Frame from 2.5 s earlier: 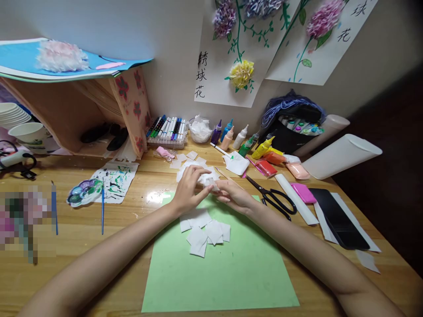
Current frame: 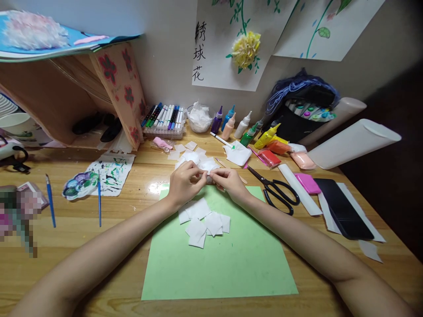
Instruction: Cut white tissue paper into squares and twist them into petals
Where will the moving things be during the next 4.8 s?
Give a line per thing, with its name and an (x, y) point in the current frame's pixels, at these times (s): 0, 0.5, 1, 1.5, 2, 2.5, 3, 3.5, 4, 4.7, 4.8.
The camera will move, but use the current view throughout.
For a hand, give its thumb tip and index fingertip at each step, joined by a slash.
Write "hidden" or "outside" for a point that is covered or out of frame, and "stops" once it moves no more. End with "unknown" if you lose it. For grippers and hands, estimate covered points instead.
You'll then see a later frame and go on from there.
left hand: (206, 174)/(206, 175) (205, 174)/(204, 175) (203, 170)/(202, 173) (206, 172)/(206, 174) (205, 170)/(204, 170) (209, 174)/(211, 171) (205, 172)/(204, 175) (197, 164)/(197, 168) (204, 172)/(205, 170) (206, 175)/(202, 179) (205, 175)/(201, 179)
right hand: (208, 174)/(207, 179) (206, 175)/(206, 180) (207, 175)/(207, 179) (209, 173)/(213, 183) (209, 173)/(211, 181) (209, 173)/(209, 183) (208, 174)/(213, 187) stops

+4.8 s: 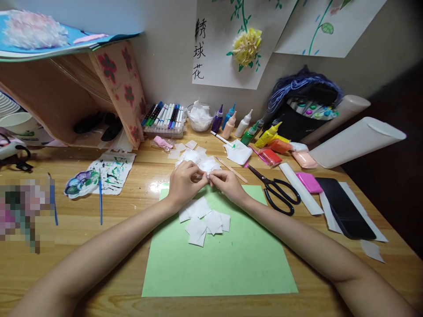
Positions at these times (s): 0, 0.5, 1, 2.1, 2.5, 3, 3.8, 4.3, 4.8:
left hand: (205, 174)/(202, 178) (206, 174)/(203, 178) (206, 172)/(205, 174) (202, 167)/(201, 172) (206, 170)/(206, 173) (197, 162)/(197, 165) (207, 172)/(209, 173) stops
right hand: (208, 176)/(213, 187) (208, 177)/(212, 187) (209, 174)/(212, 186) (208, 175)/(207, 181) (208, 173)/(209, 181) stops

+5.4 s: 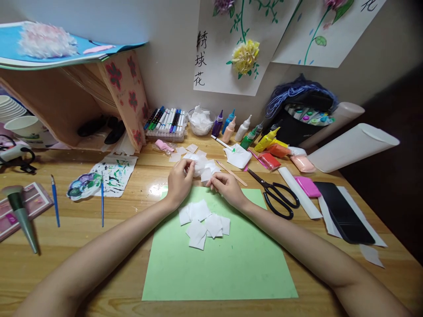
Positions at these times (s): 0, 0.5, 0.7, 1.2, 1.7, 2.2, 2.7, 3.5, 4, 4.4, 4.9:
white tissue square: (201, 210) (201, 210) (202, 211) (205, 208) (214, 194) (209, 173) (207, 173) (208, 176) stops
left hand: (194, 163)/(195, 168) (181, 158)/(180, 153) (181, 159)/(182, 156) (190, 164)/(194, 165) (200, 177)/(209, 171) (208, 174)/(207, 172) (204, 170)/(200, 173) (206, 177)/(204, 180) stops
right hand: (210, 178)/(209, 187) (207, 213)/(204, 206) (208, 211)/(206, 211) (209, 210)/(206, 208) (213, 196)/(214, 194) (211, 177)/(212, 182) (209, 175)/(211, 184) (208, 179)/(207, 181) (207, 181)/(207, 181) (209, 179)/(209, 183) (209, 177)/(213, 183)

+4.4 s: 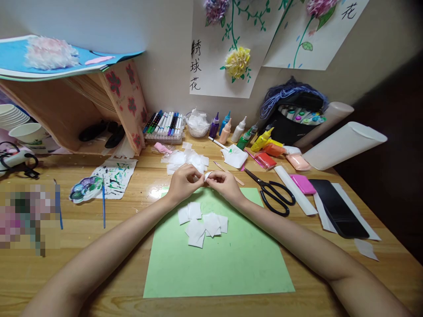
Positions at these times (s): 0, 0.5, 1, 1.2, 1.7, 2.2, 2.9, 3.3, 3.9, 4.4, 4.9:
white tissue square: (206, 176) (206, 178) (210, 170) (209, 172) (208, 174) (206, 176) (206, 171) (213, 170) (206, 176) stops
white tissue square: hidden hidden (197, 193) (205, 208) stops
left hand: (204, 176)/(202, 181) (204, 175)/(202, 181) (197, 177)/(195, 185) (206, 184)/(204, 185) (207, 179)/(203, 180) (207, 176)/(204, 179) (183, 163)/(182, 166) (182, 162)/(182, 164) (205, 177)/(203, 176) (204, 176)/(202, 180) (204, 177)/(202, 181)
right hand: (206, 180)/(207, 183) (206, 177)/(210, 183) (212, 172)/(215, 178) (210, 173)/(213, 179) (208, 175)/(209, 181) (208, 176)/(208, 181) (213, 172)/(215, 177) (217, 169)/(219, 174) (207, 176)/(205, 181) stops

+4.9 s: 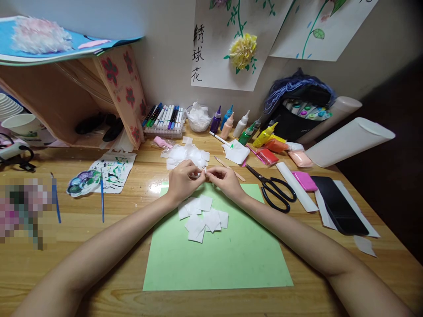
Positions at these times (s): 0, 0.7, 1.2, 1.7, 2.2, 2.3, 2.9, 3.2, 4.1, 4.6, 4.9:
left hand: (205, 172)/(202, 176) (203, 170)/(202, 174) (186, 156)/(188, 160) (190, 158)/(189, 152) (204, 169)/(204, 169) (202, 166)/(201, 170) (207, 172)/(205, 165) (205, 169)/(203, 164) (205, 170)/(206, 162) (207, 172)/(207, 170) (206, 173)/(202, 176)
right hand: (206, 174)/(203, 175) (207, 174)/(207, 177) (209, 175)/(212, 178) (209, 173)/(211, 176) (211, 169)/(210, 168) (208, 171)/(208, 168) (210, 168)/(210, 174) (209, 169)/(207, 173) stops

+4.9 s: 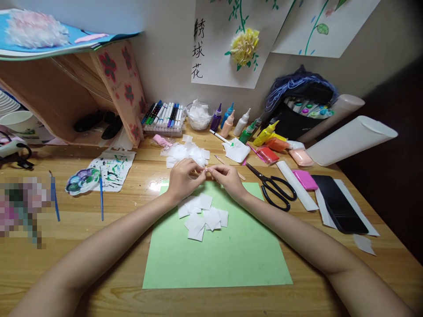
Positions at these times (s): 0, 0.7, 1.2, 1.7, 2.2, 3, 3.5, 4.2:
white tissue square: (206, 170) (206, 170) (206, 171) (206, 164) (201, 159) hidden hidden hidden
white tissue square: (206, 202) (206, 202) (206, 202) (206, 202) (206, 202) (205, 204) (210, 174) (203, 167)
left hand: (206, 171)/(202, 175) (206, 171)/(203, 176) (206, 172)/(203, 176) (195, 159)/(195, 163) (178, 155)/(179, 148) (186, 162)/(188, 152) (210, 173)/(210, 174) (200, 163)/(197, 167)
right hand: (208, 169)/(205, 174) (207, 173)/(205, 173) (207, 173)/(206, 174) (209, 170)/(215, 175) (201, 179)/(199, 181) (208, 199)/(207, 199) (209, 175)/(210, 178) (209, 166)/(208, 171)

